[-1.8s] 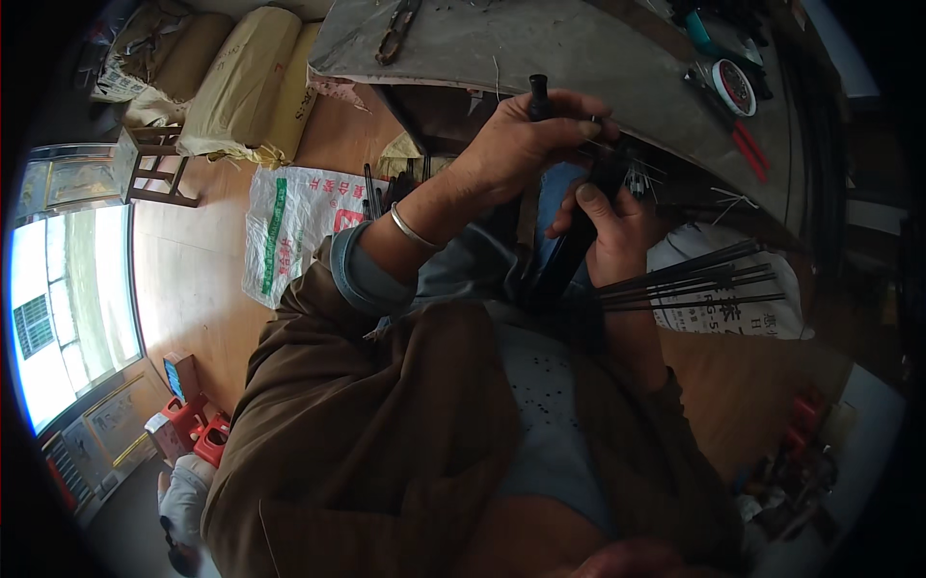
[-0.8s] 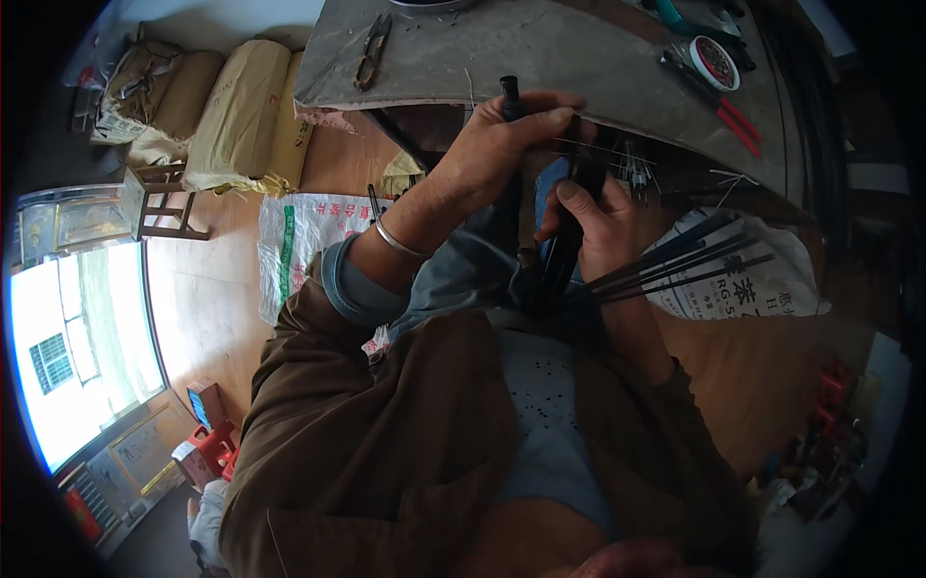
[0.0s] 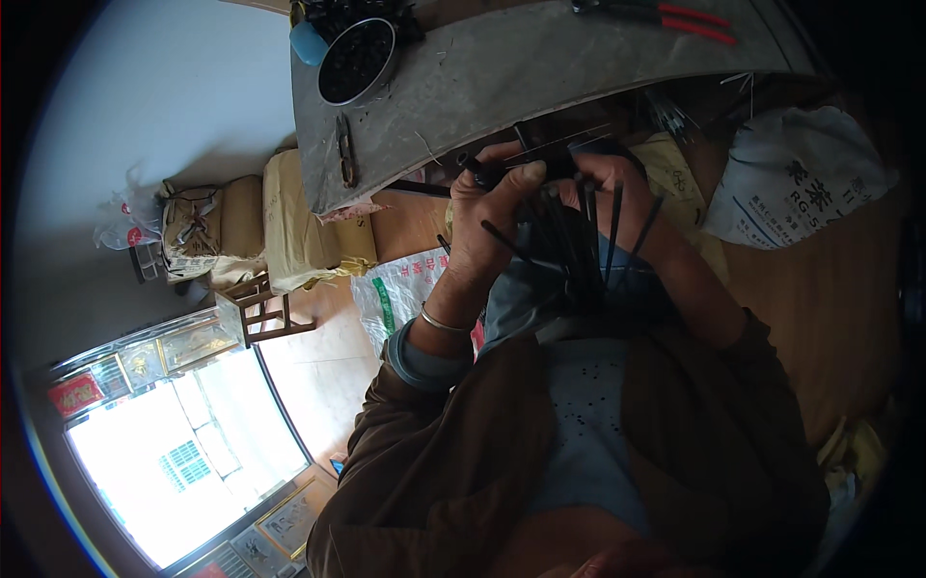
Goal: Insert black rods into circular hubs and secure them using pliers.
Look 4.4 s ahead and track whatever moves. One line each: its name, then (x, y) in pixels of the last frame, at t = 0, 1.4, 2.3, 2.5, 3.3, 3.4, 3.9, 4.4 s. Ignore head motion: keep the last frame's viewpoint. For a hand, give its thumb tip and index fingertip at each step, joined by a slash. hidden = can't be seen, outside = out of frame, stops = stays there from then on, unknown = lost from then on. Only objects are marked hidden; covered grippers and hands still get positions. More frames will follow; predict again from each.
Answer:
bundle of black rods: (582, 246) (587, 252) (577, 268) stops
black plastic hub: (479, 171) (497, 181) (456, 152) (473, 80) (520, 95) (519, 94) (533, 120) (528, 110)
thin metal wire: (553, 142) (565, 153) (559, 147) (560, 147) (566, 138) (565, 138) (575, 135) (551, 142)
left hand: (537, 165)/(533, 146) (547, 169)/(556, 149) (471, 128)/(517, 114) (456, 63)/(538, 90) (547, 98)/(552, 78) (550, 98)/(555, 85) (530, 87)/(552, 109) (499, 110)/(539, 114)
right hand: (550, 188)/(551, 187) (563, 183)/(557, 193) (554, 179)/(548, 148) (544, 184)/(546, 149) (545, 177)/(546, 172) (545, 177)/(546, 171) (547, 176)/(548, 170) (549, 169)/(547, 166)

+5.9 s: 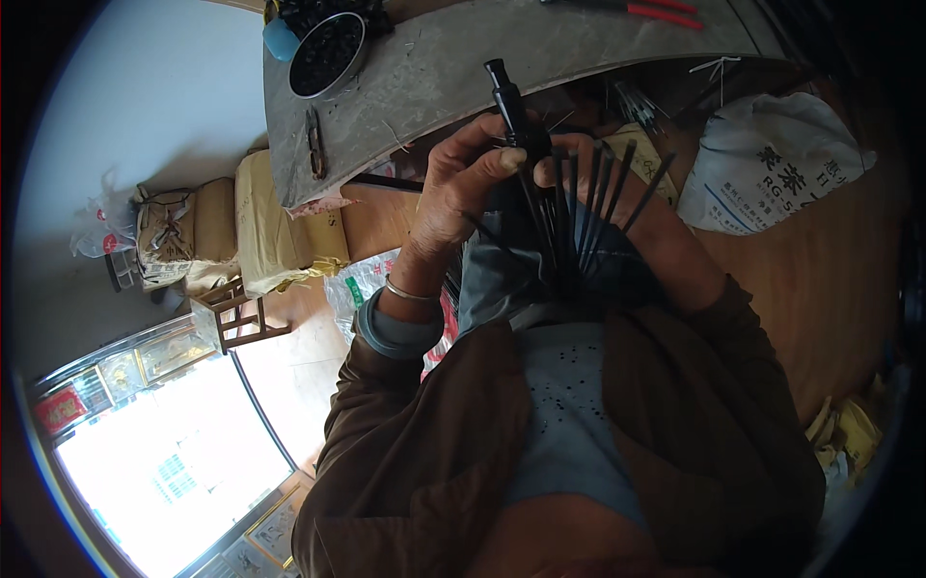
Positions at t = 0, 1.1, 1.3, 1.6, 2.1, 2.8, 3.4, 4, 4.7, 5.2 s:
bundle of black rods: (567, 231) (519, 209) (513, 208) (517, 211) (522, 216) (518, 207) (511, 207) (514, 209) (530, 204) (528, 200)
black plastic hub: (511, 104) (511, 85) (497, 85) (494, 85) (497, 88) (495, 84) (488, 88) (497, 88) (522, 88) (511, 76)
thin metal wire: (506, 140) (552, 109) (543, 114) (544, 123) (536, 116) hidden hidden hidden hidden hidden
left hand: (521, 154)/(530, 124) (508, 130)/(490, 112) (503, 126)/(492, 105) (506, 128)/(495, 108) (506, 140)/(497, 117) (505, 127)/(498, 110) (504, 128)/(509, 117) (503, 132)/(515, 122) (520, 120)/(553, 122) (502, 104)/(536, 111)
right hand: (527, 173)/(514, 167) (506, 139)/(500, 117) (498, 140)/(497, 111) (514, 148)/(517, 124) (517, 153)/(513, 157) (510, 148)/(514, 157) (508, 151)/(519, 160) (515, 149)/(516, 146) (533, 151)/(518, 119) (527, 146)/(520, 112)

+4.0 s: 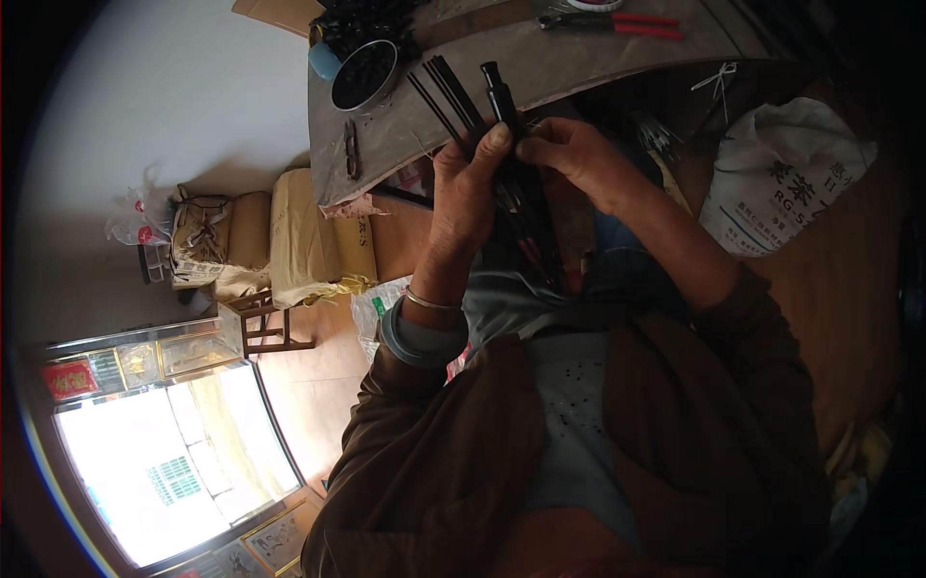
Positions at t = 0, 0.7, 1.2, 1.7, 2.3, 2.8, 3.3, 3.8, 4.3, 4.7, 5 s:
black plastic hub: (501, 97) (521, 96) (513, 87) (489, 96) (495, 93) (504, 92) (503, 98) (483, 102) (486, 99) (491, 96) (512, 99)
thin metal wire: hidden hidden hidden (520, 111) (535, 121) (542, 124) hidden hidden hidden hidden hidden
red-handled pliers: (613, 23) (613, 23) (613, 23) (613, 23) (613, 23) (613, 23) (613, 23) (601, 23) (603, 142) (605, 143) (620, 212)
left hand: (504, 128)/(516, 123) (516, 118)/(549, 124) (502, 107)/(535, 115) (490, 116)/(522, 120) (493, 116)/(519, 126) (503, 115)/(526, 125) (509, 133)/(529, 121) (484, 125)/(518, 142) (479, 122)/(517, 139) (485, 122)/(518, 141) (494, 120)/(532, 138)
right hand: (517, 147)/(523, 150) (532, 148)/(523, 126) (528, 145)/(524, 120) (526, 135)/(526, 113) (544, 110)/(546, 114) (554, 115)/(554, 120) (589, 86)/(587, 90) (622, 35)/(637, 30) (641, 161)/(645, 136) (642, 160)/(640, 133) (646, 252)/(633, 242)

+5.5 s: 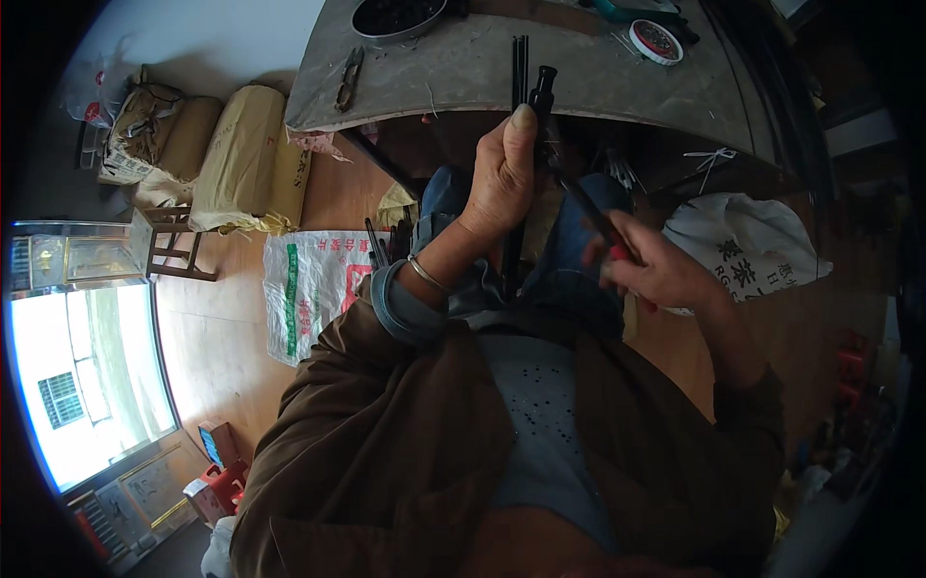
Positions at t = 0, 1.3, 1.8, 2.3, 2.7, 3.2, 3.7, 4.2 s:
bundle of black rods: (521, 185) (535, 190) (541, 190) (526, 181) stops
black plastic hub: (541, 97) (561, 107) (568, 103) (541, 90) (536, 89) (539, 93) (537, 93) (549, 100)
red-handled pliers: (605, 231) (615, 259) (646, 196) (650, 158) (644, 172) (640, 179) (609, 226) (618, 242)
left hand: (519, 103)/(553, 147) (537, 113)/(567, 156) (553, 111)/(575, 151) (540, 101)/(557, 140) (543, 109)/(552, 135) (560, 112)/(560, 133) (562, 115)/(563, 134) (532, 102)/(559, 140)
right hand: (606, 253)/(601, 242) (593, 263)/(597, 294) (654, 219)/(663, 205) (674, 175)/(681, 151) (668, 194)/(674, 172) (655, 203)/(663, 185) (602, 249)/(611, 227) (620, 258)/(608, 255)

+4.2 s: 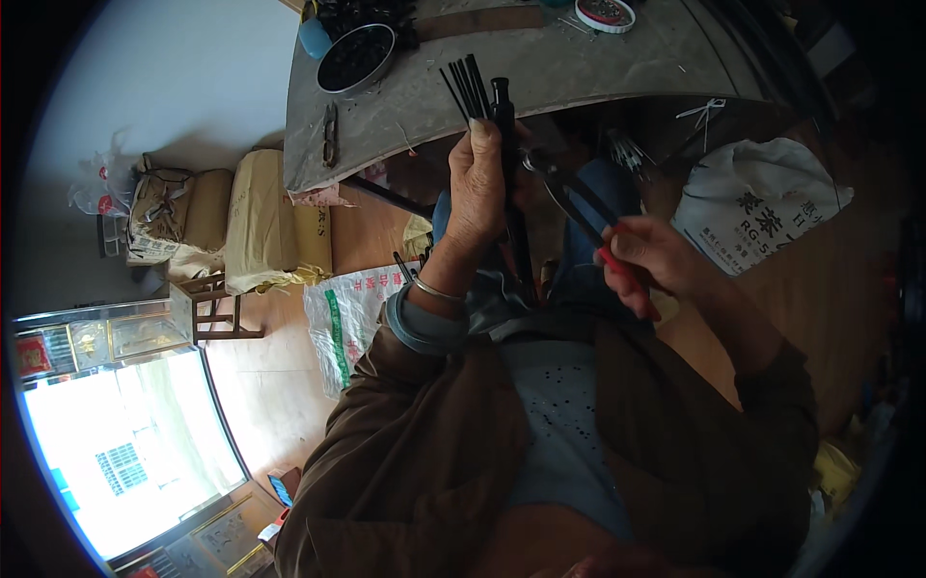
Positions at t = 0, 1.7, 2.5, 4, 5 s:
bundle of black rods: (502, 195) (507, 206) (509, 202) (505, 163) (471, 194)
black plastic hub: (503, 110) (503, 113) (519, 114) (505, 90) (460, 114)
red-handled pliers: (600, 231) (613, 201) (607, 231) outside (495, 100)
left hand: (485, 119)/(527, 145) (500, 129)/(536, 156) (501, 124)/(545, 171) (493, 98)/(533, 123) (450, 134)/(490, 140)
right hand: (615, 245)/(605, 244) (631, 243)/(621, 232) (604, 242)/(621, 280) outside/(625, 15) (482, 111)/(494, 109)

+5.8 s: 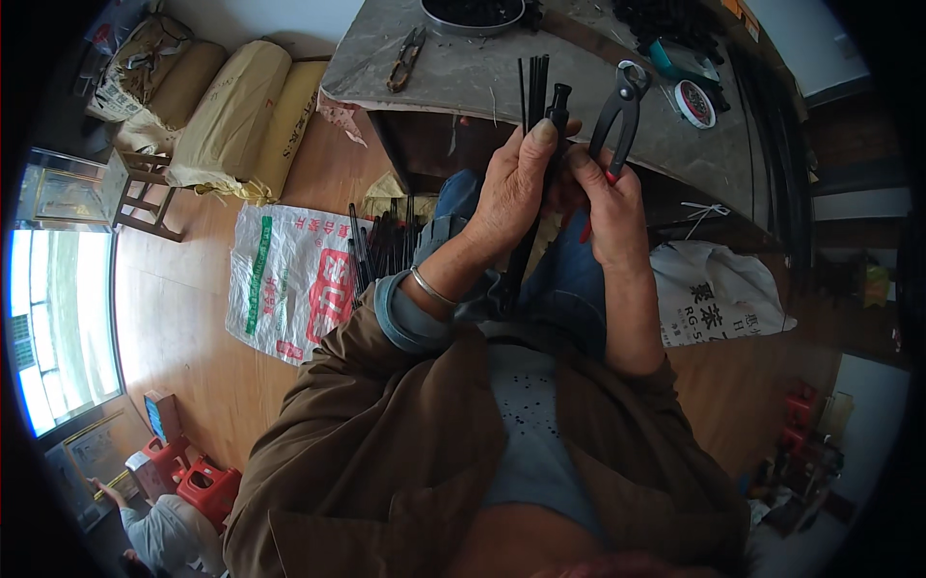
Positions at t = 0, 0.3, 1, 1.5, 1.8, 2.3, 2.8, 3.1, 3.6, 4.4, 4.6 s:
bundle of black rods: (532, 199) (532, 200) (535, 202) (523, 191) (548, 203) (555, 207) (550, 203) (558, 208) (549, 193) (602, 209) (666, 248)
black plastic hub: (557, 113) (559, 114) (564, 114) (550, 112) (586, 129) (595, 135) (581, 131) (598, 138) (576, 107) (466, 95) (774, 294)
red-handled pliers: (611, 152) (611, 150) (612, 152) (624, 253) (639, 251) (643, 282) (645, 267) (666, 264) (622, 188) (657, 125) (657, 125)
left hand: (543, 121)/(574, 134) (545, 123)/(574, 137) (550, 123)/(580, 139) (538, 111)/(575, 165) (573, 126)/(596, 189) (577, 131)/(597, 193) (564, 121)/(586, 183) (583, 130)/(595, 182) (574, 121)/(578, 147) (407, 55)/(457, 86) (577, 221)/(592, 241)
right hand: (577, 150)/(561, 165) (579, 150)/(565, 170) (577, 148)/(563, 158) (613, 260)/(605, 261) (626, 257)/(608, 258) (636, 273)/(604, 279) (634, 268)/(623, 271) (650, 272)/(638, 275) (611, 203)/(625, 191) (663, 247)/(634, 217) (690, 238)/(674, 243)

